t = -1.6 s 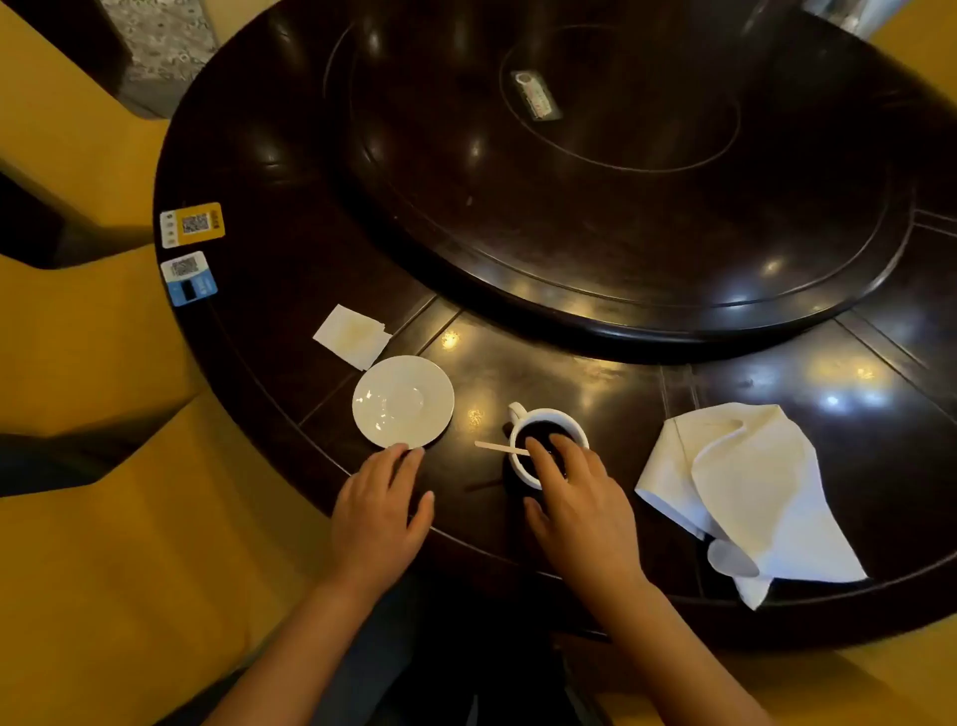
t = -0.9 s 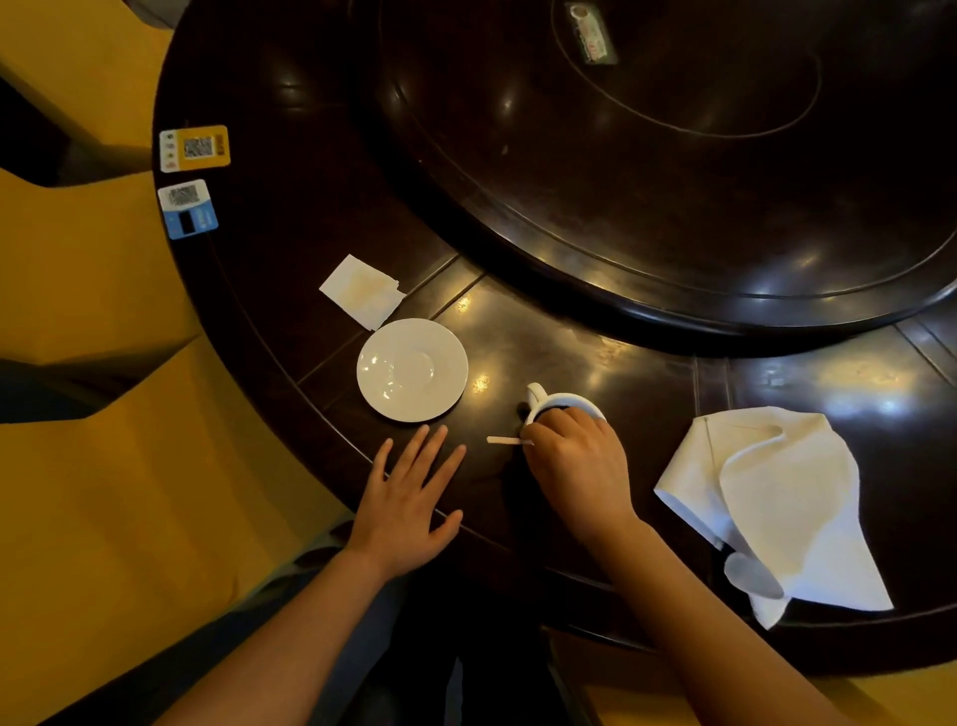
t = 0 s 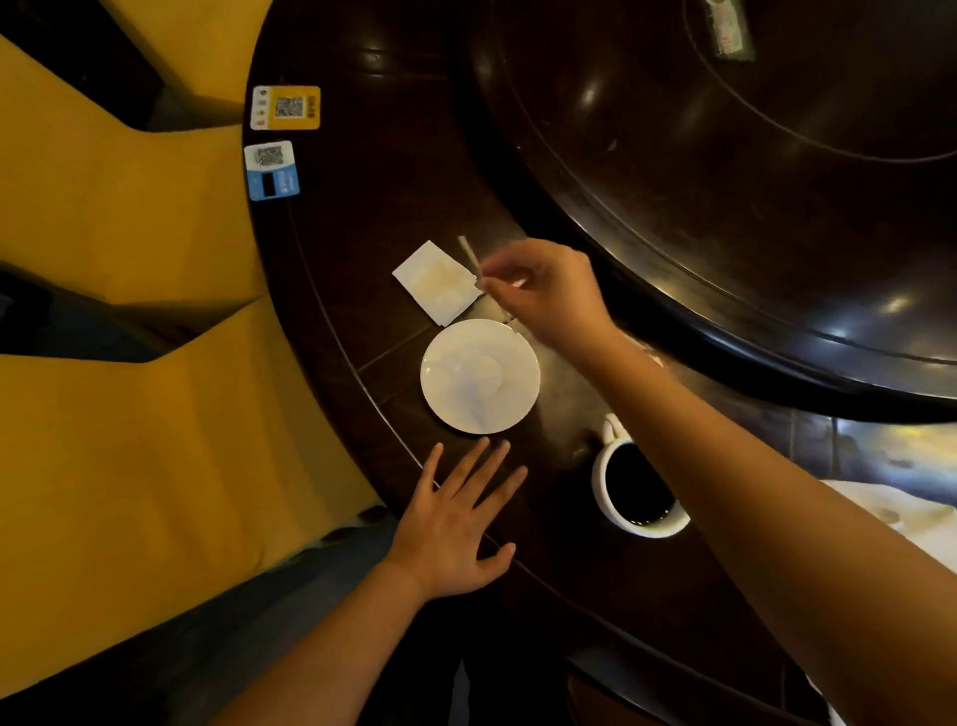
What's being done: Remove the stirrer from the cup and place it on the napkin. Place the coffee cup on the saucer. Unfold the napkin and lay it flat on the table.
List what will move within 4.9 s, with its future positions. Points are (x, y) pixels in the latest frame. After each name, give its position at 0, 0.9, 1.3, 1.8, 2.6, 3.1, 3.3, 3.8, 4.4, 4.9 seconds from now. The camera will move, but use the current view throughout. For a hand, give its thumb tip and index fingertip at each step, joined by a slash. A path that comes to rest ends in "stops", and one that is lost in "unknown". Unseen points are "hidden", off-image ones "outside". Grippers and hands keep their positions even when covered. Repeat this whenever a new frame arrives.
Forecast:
wooden stirrer: (477, 269) (390, 322) (413, 308) stops
white coffee cup: (641, 484) (641, 484) (641, 484) (649, 483) (546, 368) (482, 364) (479, 360) (480, 364) (489, 371) (489, 371)
white cloth napkin: (903, 524) (903, 524) (903, 524) (903, 524) (903, 524) (903, 524) (903, 524) (903, 524) (903, 524) (954, 612)
left hand: (511, 542)/(516, 461) (512, 540)/(517, 459) (510, 543)/(519, 465) (512, 542)/(520, 463) (511, 540)/(520, 460) (513, 542)/(518, 459) (514, 541)/(518, 459) (513, 541)/(515, 462) (543, 530)/(549, 463) (758, 599)/(807, 564)
right hand: (485, 278)/(477, 267) (405, 313)/(394, 299) (538, 458)/(552, 396) (598, 516)/(675, 428) (508, 406)/(563, 317) (452, 396)/(498, 313) (448, 389)/(496, 310) (447, 395)/(501, 309) (665, 524)/(688, 479) (802, 667)/(830, 609)

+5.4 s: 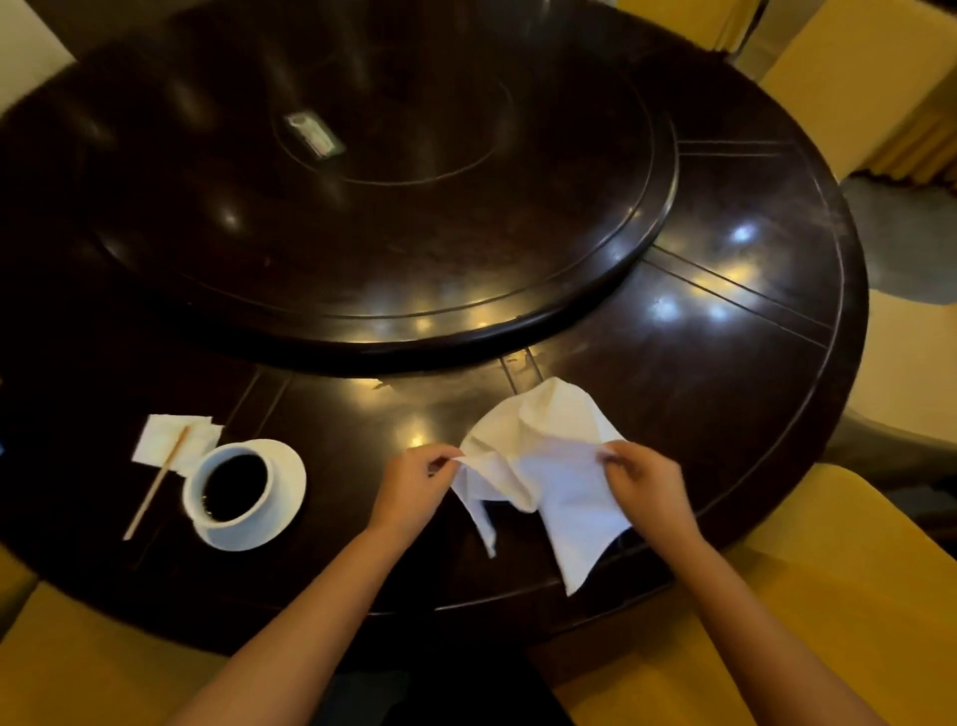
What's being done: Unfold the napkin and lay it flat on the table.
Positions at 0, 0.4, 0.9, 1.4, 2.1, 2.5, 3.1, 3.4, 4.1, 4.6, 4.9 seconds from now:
white cloth napkin: (541, 467) (506, 521) (485, 495) (470, 421) (485, 208) (474, 406) (476, 458) stops
left hand: (454, 459)/(468, 454) (452, 385)/(460, 391) (370, 425)/(380, 432) (284, 285)/(296, 285) (177, 168)/(191, 159) (365, 550)/(367, 555) (358, 644)/(354, 647) (421, 604)/(412, 549) (390, 548)/(351, 507) (445, 449)/(433, 408) (448, 450)/(427, 407)
right hand: (612, 463)/(600, 459) (436, 432)/(452, 391) (505, 379)/(519, 381) (607, 341)/(609, 348) (752, 122)/(731, 125) (601, 519)/(596, 508) (609, 623)/(600, 606) (526, 594)/(520, 547) (578, 511)/(604, 469) (461, 455)/(457, 417) (536, 395)/(541, 355)

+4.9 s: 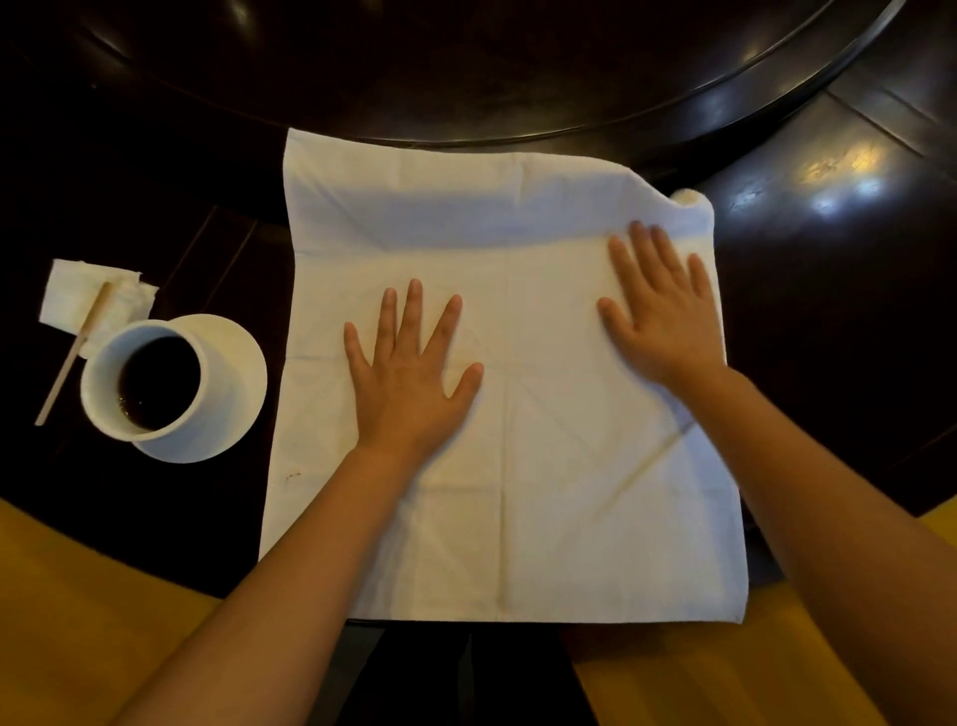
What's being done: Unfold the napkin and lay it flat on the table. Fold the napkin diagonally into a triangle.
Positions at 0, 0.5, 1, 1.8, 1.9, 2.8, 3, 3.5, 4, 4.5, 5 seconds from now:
white cloth napkin: (504, 367) (504, 370) (514, 380) (478, 370) (462, 360) (436, 327) (416, 326) (483, 338) (534, 433) (510, 409) (507, 409)
left hand: (472, 362)/(448, 296) (466, 359)/(439, 293) (582, 492)/(566, 412) (395, 426)/(410, 393) (360, 416)/(374, 383) (316, 390)/(311, 373) (312, 402)/(292, 366) (458, 460)/(447, 389) (459, 530)/(472, 455) (531, 463)/(516, 395) (546, 476)/(523, 398)
right hand: (612, 297)/(630, 236) (623, 480)/(627, 395) (735, 613)/(695, 560) (485, 279)/(487, 268) (417, 234)/(424, 218) (325, 183)/(323, 151) (342, 243)/(327, 179) (503, 376)/(495, 307) (536, 492)/(557, 417) (545, 449)/(548, 385) (742, 411)/(761, 349)

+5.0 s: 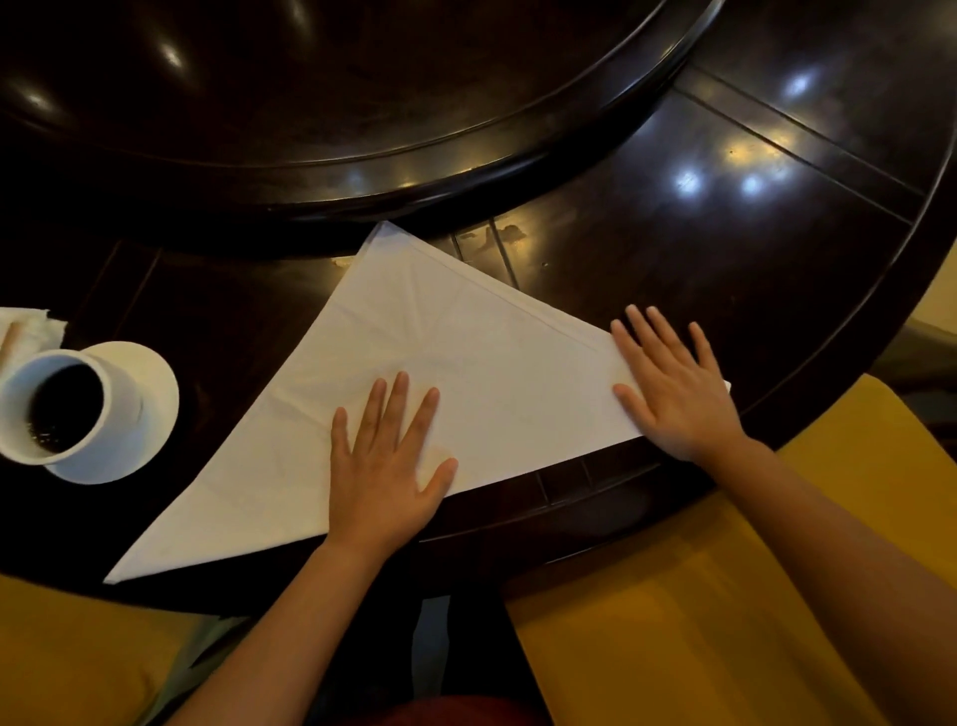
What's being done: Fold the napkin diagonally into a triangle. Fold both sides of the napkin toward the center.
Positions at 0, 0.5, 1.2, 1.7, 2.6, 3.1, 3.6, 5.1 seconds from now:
white cloth napkin: (411, 397) (421, 396) (412, 396) (423, 394) (415, 400) (414, 402) (411, 399) (386, 395)
left hand: (452, 453)/(426, 386) (410, 438)/(384, 385) (219, 551)/(155, 534) (371, 446)/(327, 401) (456, 414)/(423, 353) (498, 413)/(474, 351) (498, 413)/(474, 352) (480, 429)/(437, 362)
right hand: (618, 372)/(632, 316) (438, 421)/(431, 364) (431, 423)/(431, 361) (377, 405)/(349, 361) (492, 368)/(504, 302) (652, 412)/(687, 374) (652, 374)/(653, 358) (405, 314)/(388, 266)

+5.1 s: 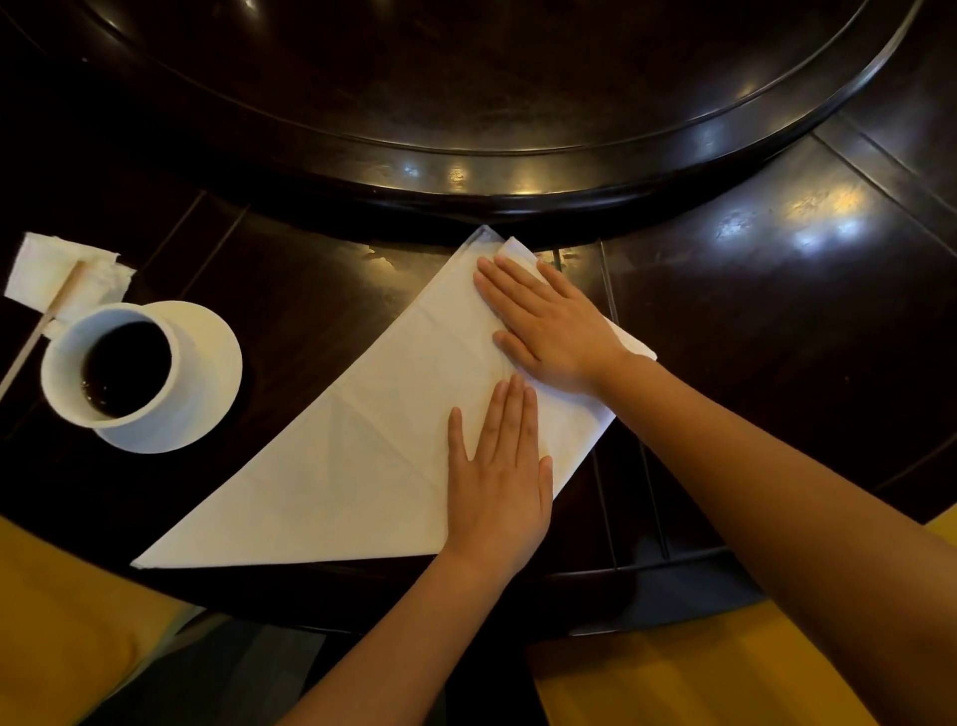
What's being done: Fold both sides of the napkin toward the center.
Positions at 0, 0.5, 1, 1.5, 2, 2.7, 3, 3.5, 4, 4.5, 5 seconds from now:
white cloth napkin: (456, 412) (458, 412) (453, 417) (461, 419) (458, 416) (451, 420) (422, 419) (461, 409) (493, 385) stops
left hand: (547, 466)/(517, 387) (529, 517)/(511, 443) (526, 514)/(511, 441) (528, 560)/(518, 482) (317, 530)/(259, 480) (170, 537)/(167, 527) (218, 505)/(214, 487) (367, 423)/(393, 402) (475, 408)/(468, 327) (467, 415)/(455, 343) (492, 483)/(520, 420)
right hand: (496, 330)/(483, 273) (490, 324)/(490, 263) (539, 416)/(517, 361) (509, 373)/(510, 305) (421, 451)/(421, 379) (416, 450)/(418, 379) (306, 503)/(311, 426) (419, 378)/(417, 375) (488, 240)/(488, 238) (478, 303)/(469, 248) (489, 308)/(477, 252)

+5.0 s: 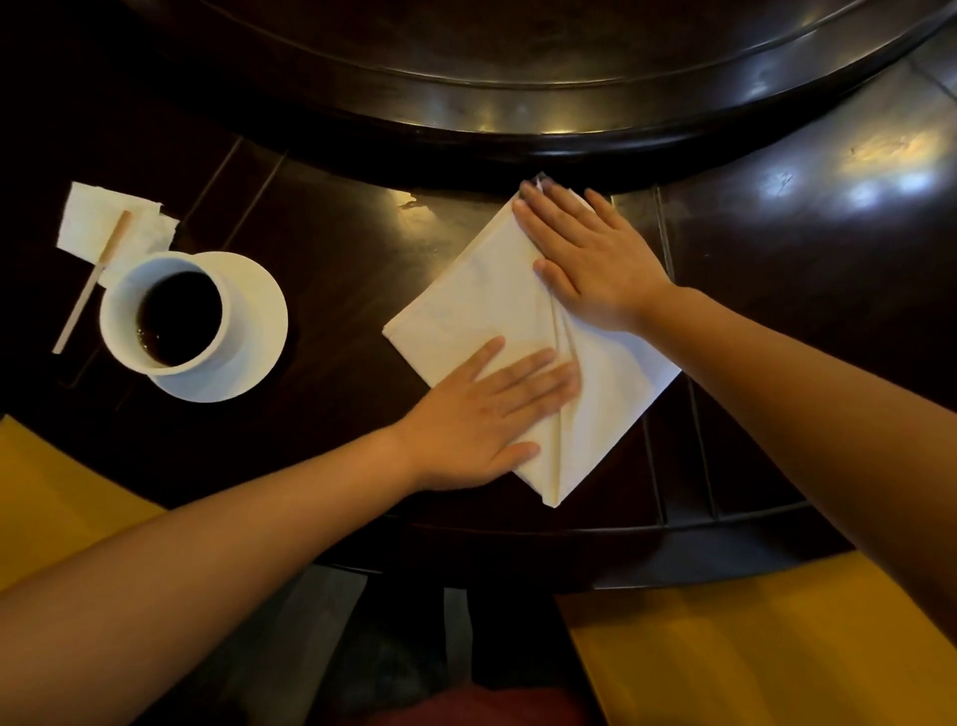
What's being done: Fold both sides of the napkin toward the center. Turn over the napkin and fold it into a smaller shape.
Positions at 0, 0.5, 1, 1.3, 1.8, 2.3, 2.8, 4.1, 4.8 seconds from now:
white cloth napkin: (544, 340) (540, 342) (541, 340) (540, 362) (543, 395) (545, 394) (592, 228) (554, 369) (552, 368)
left hand: (536, 438)/(565, 377) (533, 447)/(544, 375) (473, 303)/(426, 245) (446, 365)/(394, 306) (469, 335)/(436, 281) (465, 318)/(465, 314) (489, 167)/(505, 163) (505, 349)/(475, 279) (542, 428)/(572, 370)
right hand: (536, 259)/(523, 199) (532, 260)/(521, 199) (533, 261)/(521, 199) (531, 290)/(521, 228) (611, 325)/(636, 269) (608, 325)/(622, 309) (704, 202)/(712, 198) (651, 335)/(704, 286) (544, 281)/(516, 224)

